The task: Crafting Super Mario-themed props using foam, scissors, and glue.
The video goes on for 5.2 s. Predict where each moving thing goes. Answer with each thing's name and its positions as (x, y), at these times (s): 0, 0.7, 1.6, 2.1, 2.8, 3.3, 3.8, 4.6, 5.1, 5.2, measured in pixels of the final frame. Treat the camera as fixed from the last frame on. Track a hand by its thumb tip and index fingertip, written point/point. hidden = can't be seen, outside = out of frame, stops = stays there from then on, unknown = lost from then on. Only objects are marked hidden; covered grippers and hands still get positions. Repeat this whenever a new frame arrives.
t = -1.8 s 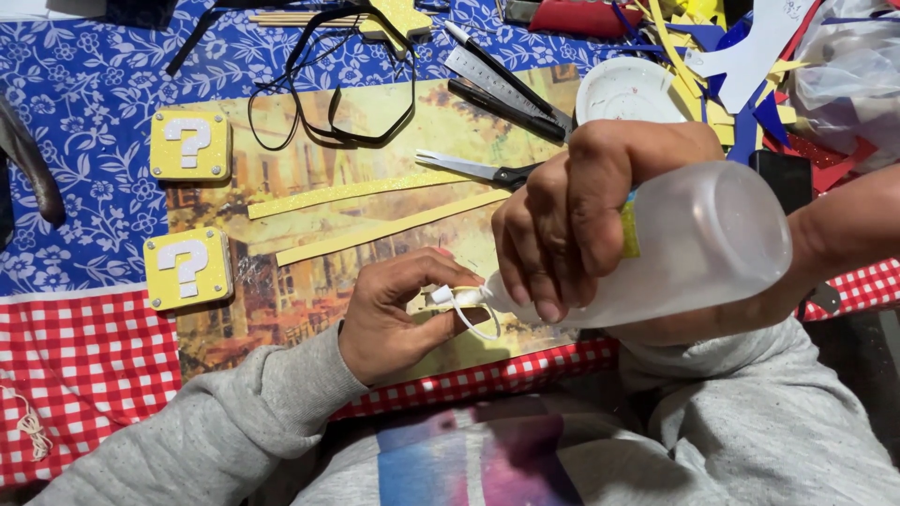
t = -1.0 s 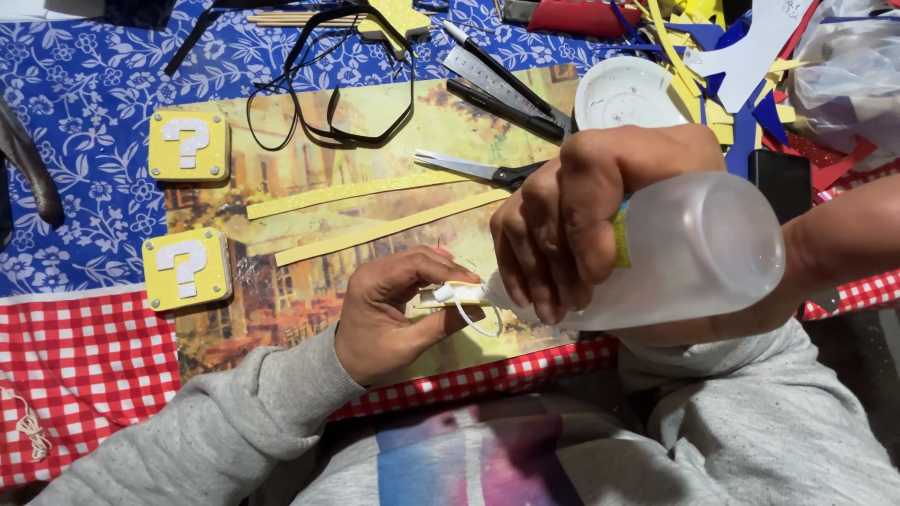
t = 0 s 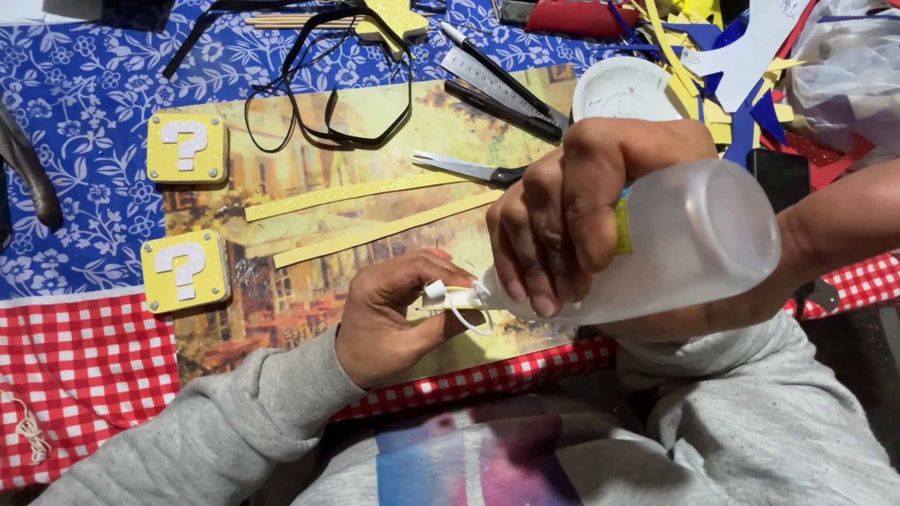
translucent plastic glue bottle: (647, 250) (654, 259) (676, 261) (606, 220) (649, 105) (688, 221) (686, 203) (683, 243) (653, 232) (659, 247)
yellow foam star: (447, 301) (447, 299) (453, 307) (462, 302) (451, 315) (449, 325) (450, 320) (447, 315) stops
left hand: (463, 317)/(466, 291) (465, 317)/(467, 292) (464, 326)/(473, 298) (467, 319)/(475, 292) (436, 320)/(451, 280) (430, 322)/(445, 293) (429, 315)/(444, 280) (426, 312)/(442, 279) stops
right hand: (689, 223)/(601, 251) (696, 245)/(607, 264) (714, 243)/(610, 265) (853, 179)/(531, 209) (691, 223)/outside (676, 326)/(662, 165) (633, 320)/(626, 144) (628, 324)/(623, 208) (581, 347)/(566, 184) (586, 355)/(574, 209)

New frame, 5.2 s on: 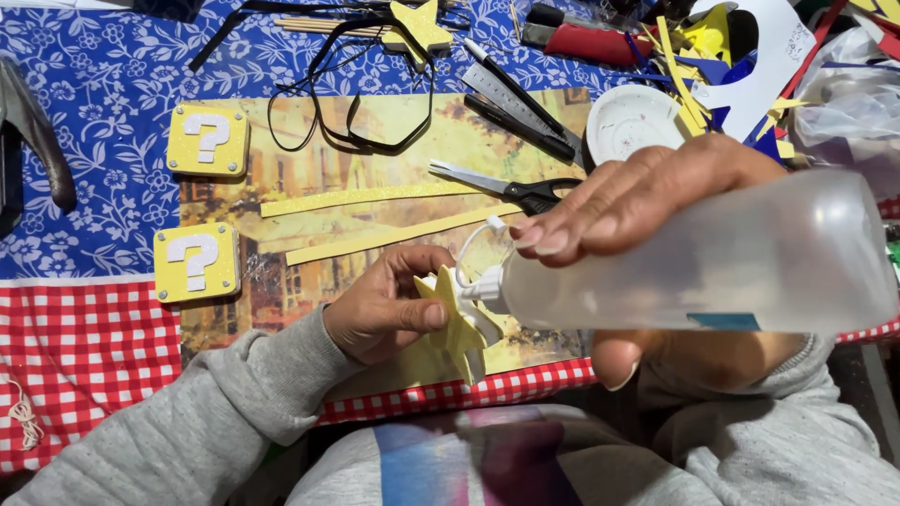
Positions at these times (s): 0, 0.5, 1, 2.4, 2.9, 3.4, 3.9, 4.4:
translucent plastic glue bottle: (692, 264) (685, 276) (686, 273) (680, 207) (679, 209) (702, 217) (706, 310) (678, 337)
yellow foam star: (456, 320) (456, 320) (457, 324) (450, 308) (448, 309) (448, 302) (446, 287) (444, 287)
left hand: (434, 316)/(452, 281) (436, 314)/(452, 278) (438, 319)/(452, 279) (441, 317)/(449, 289) (438, 315)/(446, 287) (433, 303)/(445, 268) (426, 286)/(451, 249) (430, 284)/(461, 248)
right hand: (614, 365)/(609, 223) (602, 355)/(618, 234) (612, 356)/(617, 239) (616, 309)/(607, 191) (608, 305)/(605, 202) (661, 285)/(633, 189) (614, 386)/(644, 258) (600, 394)/(627, 280)

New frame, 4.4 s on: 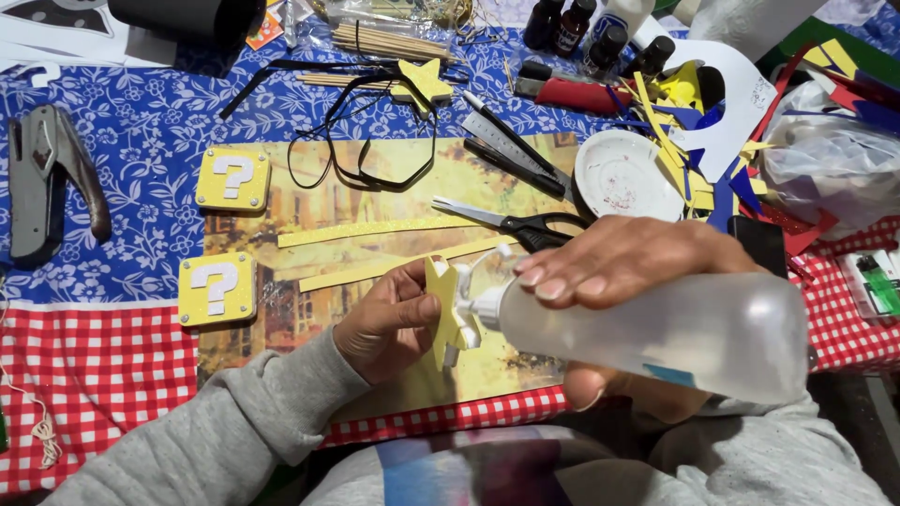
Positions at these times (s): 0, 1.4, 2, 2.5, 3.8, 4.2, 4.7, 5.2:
translucent plastic glue bottle: (647, 330) (644, 242) (616, 228) (642, 262) (622, 308) (615, 265) (612, 219) (607, 222)
yellow foam star: (447, 309) (446, 296) stops
left hand: (434, 305)/(462, 274) (433, 291)/(462, 261) (435, 293)/(464, 259) (426, 275)/(454, 251) (428, 285)/(460, 266) (431, 287)/(459, 269) (432, 294)/(461, 264) (429, 286)/(458, 265)
right hand: (586, 387)/(601, 281) (583, 312)/(588, 228) (565, 288)/(569, 214) (586, 331)/(587, 229) (564, 365)/(576, 268) (550, 315)/(572, 219) (558, 282)/(573, 191) (548, 287)/(564, 198)

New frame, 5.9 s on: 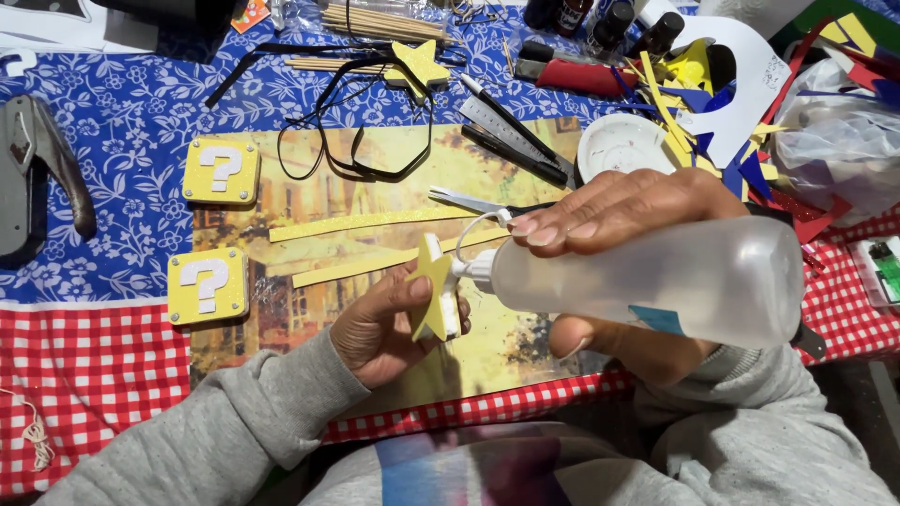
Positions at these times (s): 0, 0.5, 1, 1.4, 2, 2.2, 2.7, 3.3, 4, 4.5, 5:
translucent plastic glue bottle: (644, 278) (631, 277) (611, 289) (616, 270) (622, 220) (630, 238) (644, 221) (616, 293) (620, 281) (626, 209) (606, 189)
yellow foam star: (436, 288) (439, 300) (439, 297) (441, 294) (438, 293) (436, 290) (441, 306) (437, 300) (438, 297) (441, 302) (440, 304)
left hand: (425, 279)/(452, 267) (426, 290)/(460, 280) (428, 285)/(464, 277) (428, 283)/(462, 275) (427, 282)/(465, 265) (426, 278)/(458, 261) (426, 295)/(456, 285) (429, 285)/(462, 268) (426, 280)/(459, 262) (429, 284)/(464, 269) (432, 287)/(469, 262)
right hand: (561, 335)/(592, 223) (548, 332)/(583, 228) (536, 348)/(552, 245) (539, 328)/(559, 238) (564, 292)/(568, 198) (569, 314)/(569, 217) (573, 297)/(585, 193) (545, 349)/(569, 255) (536, 333)/(559, 237) (569, 284)/(576, 197) (574, 237)/(565, 159)

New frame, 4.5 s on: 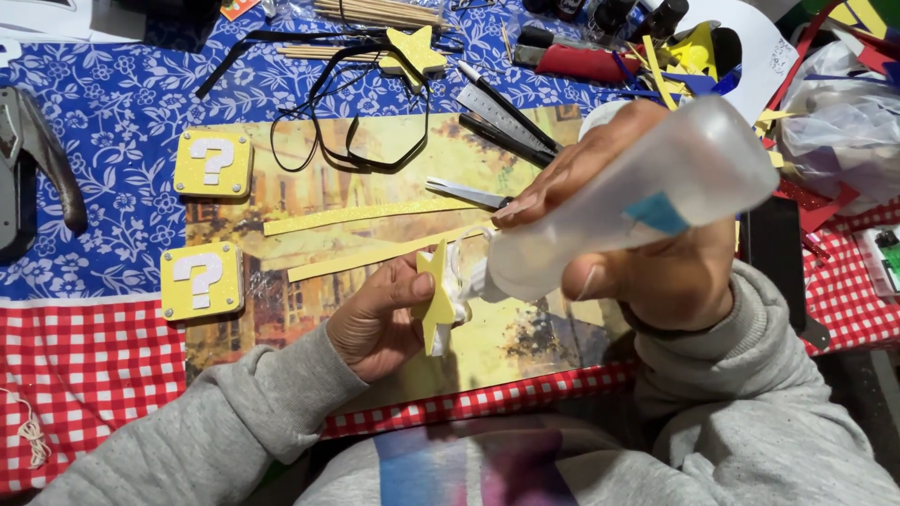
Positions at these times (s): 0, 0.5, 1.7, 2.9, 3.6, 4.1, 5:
translucent plastic glue bottle: (629, 201) (607, 180) (642, 303) (569, 227) (593, 323) (601, 301) (586, 302)
yellow foam star: (440, 297) (439, 299) (435, 285) (365, 270) (202, 106) (198, 75) (154, 135)
left hand: (428, 279)/(463, 263) (430, 282)/(469, 255) (425, 268)/(466, 243) (381, 277)/(357, 238) (198, 86)/(197, 85) (201, 61)/(198, 77) (151, 113)/(61, 41)
right hand: (569, 279)/(576, 189) (574, 230)/(565, 150) (538, 362)/(566, 252) (554, 247)/(537, 234) (602, 345)/(577, 336) (621, 318)/(574, 304) (607, 310)/(554, 296)

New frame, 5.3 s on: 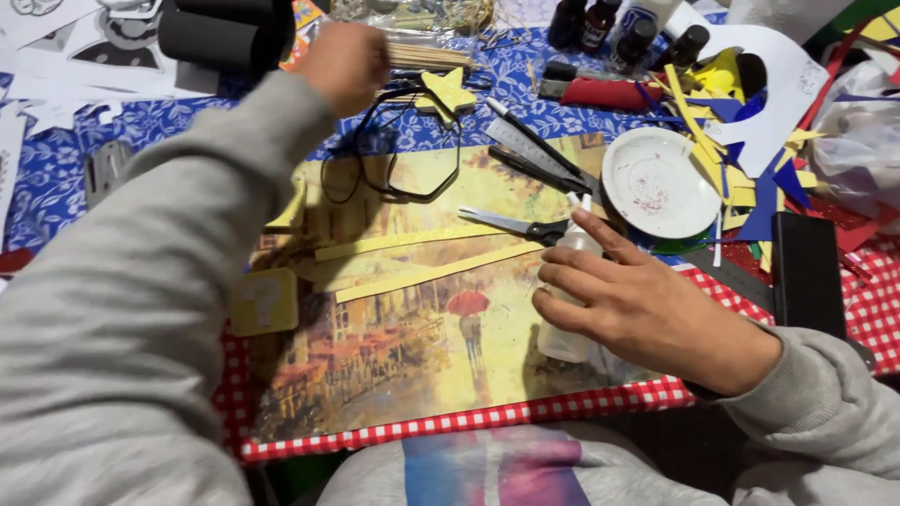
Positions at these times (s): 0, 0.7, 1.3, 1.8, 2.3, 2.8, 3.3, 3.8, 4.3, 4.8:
translucent plastic glue bottle: (570, 295) (578, 271) (591, 286) (685, 318) (719, 343) (680, 444) (654, 431) (658, 451) (650, 447) (690, 416)
yellow foam star: (198, 160) (181, 154) stops
yellow foam star: (446, 93) (451, 90) (447, 72) (411, 202) (426, 389) (436, 425) (439, 425) (441, 427) (437, 435) (429, 428)
left hand: (377, 80)/(377, 67) (446, 117)/(439, 67) (432, 105)/(438, 43) (406, 174)/(407, 118) (451, 372)/(425, 335) (471, 410)/(444, 382) (478, 414)/(448, 388) (475, 413)/(446, 388) (473, 414)/(441, 391) (462, 413)/(421, 381)
right hand: (579, 312)/(544, 293) (581, 293)/(545, 273) (602, 301)/(560, 282) (622, 372)/(619, 291) (786, 445)/(661, 349) (679, 459)/(602, 446) (667, 471)/(577, 428) (657, 476)/(578, 432) (705, 480)/(580, 426) (823, 469)/(613, 409)

